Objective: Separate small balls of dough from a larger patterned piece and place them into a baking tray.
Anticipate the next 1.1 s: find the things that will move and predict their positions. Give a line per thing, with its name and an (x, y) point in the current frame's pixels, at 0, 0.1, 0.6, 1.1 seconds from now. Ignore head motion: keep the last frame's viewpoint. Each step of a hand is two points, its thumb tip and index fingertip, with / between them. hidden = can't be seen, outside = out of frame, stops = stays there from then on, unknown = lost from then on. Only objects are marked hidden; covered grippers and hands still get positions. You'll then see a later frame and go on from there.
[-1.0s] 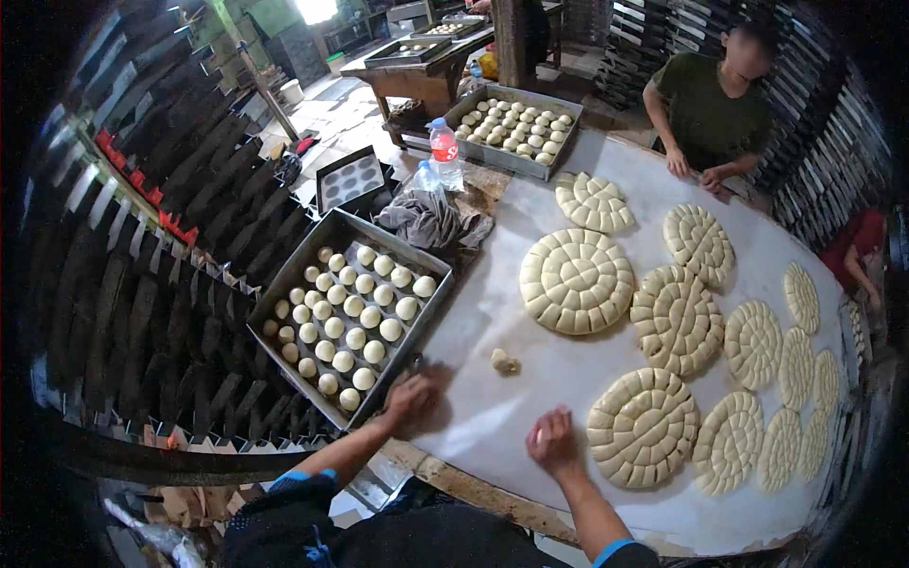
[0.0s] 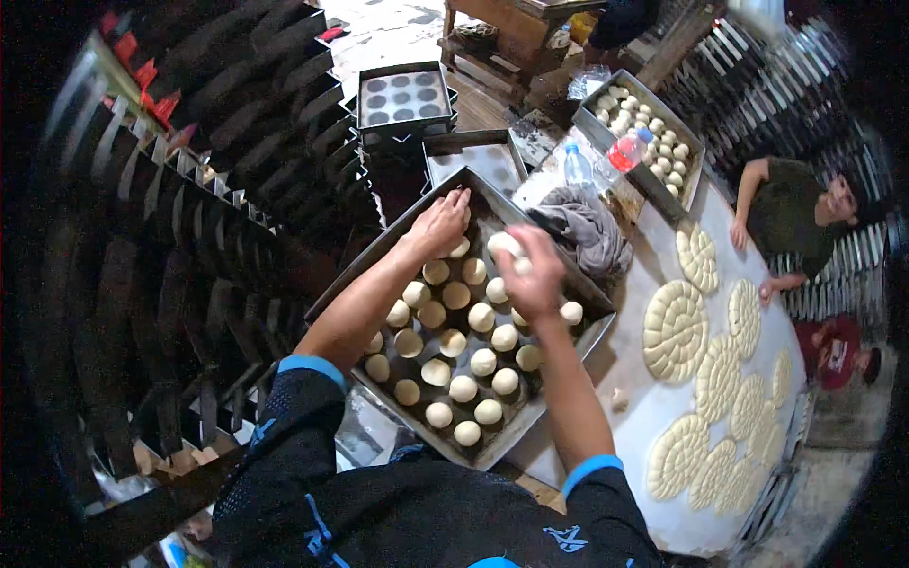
small dough ball: (503, 247) (490, 233) (475, 221) (475, 221)
left hand: (464, 219)/(468, 193) (459, 222)/(458, 182) (351, 260)/(347, 249) (394, 352)/(374, 325)
right hand: (507, 257)/(516, 234) (487, 250)/(495, 229) (608, 423)/(614, 419) (588, 434)/(590, 431)

